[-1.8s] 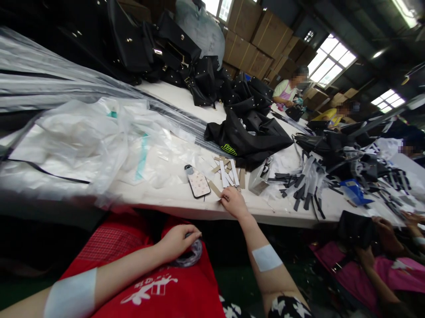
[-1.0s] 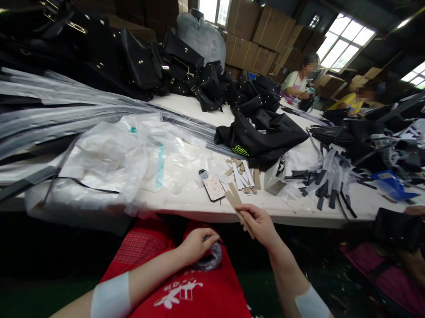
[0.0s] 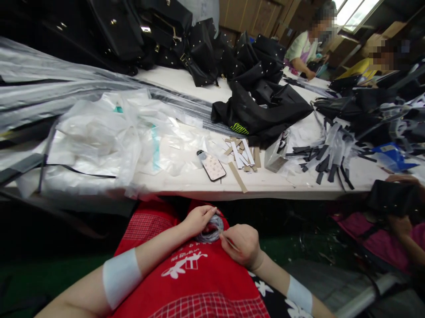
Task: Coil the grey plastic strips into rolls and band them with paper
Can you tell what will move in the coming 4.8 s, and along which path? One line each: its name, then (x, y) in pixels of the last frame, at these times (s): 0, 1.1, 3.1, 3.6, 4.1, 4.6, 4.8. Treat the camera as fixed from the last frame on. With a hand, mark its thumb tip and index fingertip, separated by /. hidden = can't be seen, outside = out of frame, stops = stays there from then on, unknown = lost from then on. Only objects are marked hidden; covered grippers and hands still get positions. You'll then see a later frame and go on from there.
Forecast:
coiled grey plastic-sleeved strap: (211, 229) (211, 229) hidden hidden (231, 234) (225, 243) (226, 246)
brown and white paper band: (220, 233) (214, 227) hidden hidden hidden (231, 234) (232, 238)
right hand: (222, 238)/(221, 240) (215, 228)/(219, 233) unknown

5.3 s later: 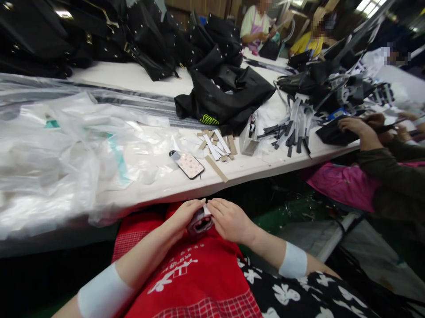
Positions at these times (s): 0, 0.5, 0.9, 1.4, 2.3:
coiled grey plastic-sleeved strap: (201, 221) (198, 195) (193, 199) (200, 212) (199, 192)
brown and white paper band: (207, 210) (199, 186) (194, 190) (202, 201) (201, 191)
left hand: (210, 203)/(207, 211) (200, 180)/(200, 186) (196, 184)/(196, 190) (204, 194)/(203, 199) (200, 186)/(199, 185)
right hand: (214, 219)/(205, 209) (220, 170)/(220, 169) (229, 167)/(226, 167) (259, 133)/(256, 137) (206, 194)/(207, 200)

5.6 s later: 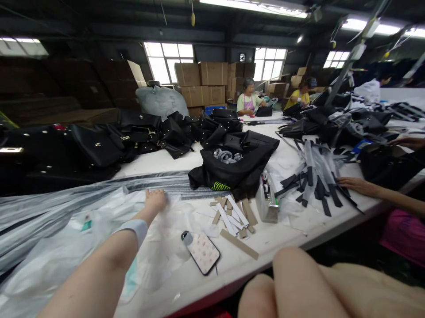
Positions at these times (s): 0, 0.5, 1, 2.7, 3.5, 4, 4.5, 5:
grey plastic-sleeved strap with black ends: hidden (164, 198) hidden outside outside outside outside (259, 315)

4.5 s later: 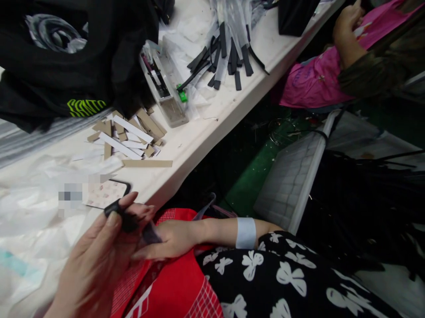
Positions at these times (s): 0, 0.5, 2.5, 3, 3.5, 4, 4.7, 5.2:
grey plastic-sleeved strap with black ends: (147, 231) (156, 216) (63, 266) (23, 248) (107, 240) (68, 244) (80, 244) (127, 266)
brown paper strip: (147, 163) (147, 163) (147, 163) (147, 163) (147, 163) (147, 163) (147, 163) (132, 170)
left hand: (127, 211)/(135, 198) (153, 222)/(161, 219) (69, 277)/(86, 261) outside (90, 249)/(102, 263) outside/(44, 250) (25, 255)/(59, 222) (107, 251)/(135, 231)
right hand: (133, 269)/(146, 267) (142, 234)/(151, 250) unknown

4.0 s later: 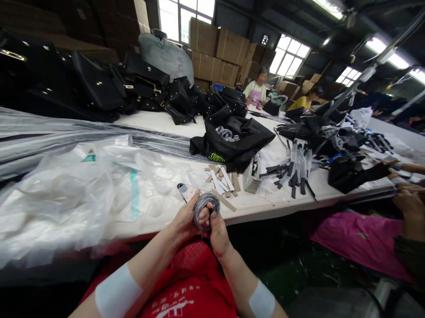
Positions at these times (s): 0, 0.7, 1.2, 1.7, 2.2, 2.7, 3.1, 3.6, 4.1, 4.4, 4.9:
grey plastic-sleeved strap with black ends: (207, 211) (207, 215) (198, 250) (190, 270) (192, 267) (192, 270) (195, 266) (192, 270) (192, 271) (192, 271) (190, 277)
brown and white paper band: hidden hidden hidden hidden hidden hidden (223, 199) (210, 244) (196, 259) (196, 263) (194, 259)
left hand: (200, 191)/(213, 207) (204, 204)/(207, 199) (204, 229)/(208, 233) (201, 244)/(199, 255) (201, 244)/(199, 255) (199, 242)/(201, 255) (199, 243)/(200, 256) (199, 243)/(201, 255) (199, 244)/(200, 257) stops
right hand: (213, 213)/(202, 215) (212, 221)/(210, 215) (221, 209)/(220, 207) (231, 204)/(230, 206) (228, 200)/(230, 204) (227, 206)/(227, 207) (231, 201)/(230, 204) (220, 232)/(224, 236) (202, 256)/(207, 259) (200, 263)/(204, 264) (194, 270)/(199, 271)

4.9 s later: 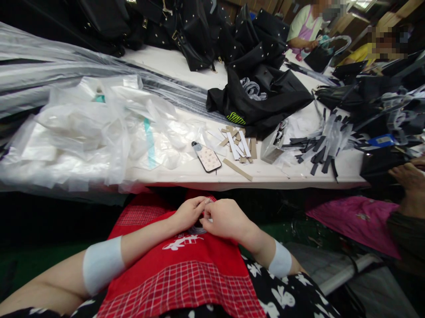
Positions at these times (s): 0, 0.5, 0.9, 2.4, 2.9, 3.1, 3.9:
grey plastic-sleeved strap with black ends: (201, 223) (202, 222) (206, 221) (219, 201) (220, 193) (221, 190) (222, 178)
brown and white paper band: (205, 210) (211, 212) (215, 206) (225, 195) (225, 190) (225, 189) (224, 181)
left hand: (210, 201)/(210, 210) (212, 205)/(211, 211) (214, 212)/(213, 215) (229, 190)/(226, 188) unknown
right hand: (205, 219)/(209, 221) (212, 207)/(214, 206) (210, 200)/(212, 210) (254, 186)/(252, 173) (282, 137)/(284, 145) (284, 138)/(285, 146) (228, 186)/(229, 191)

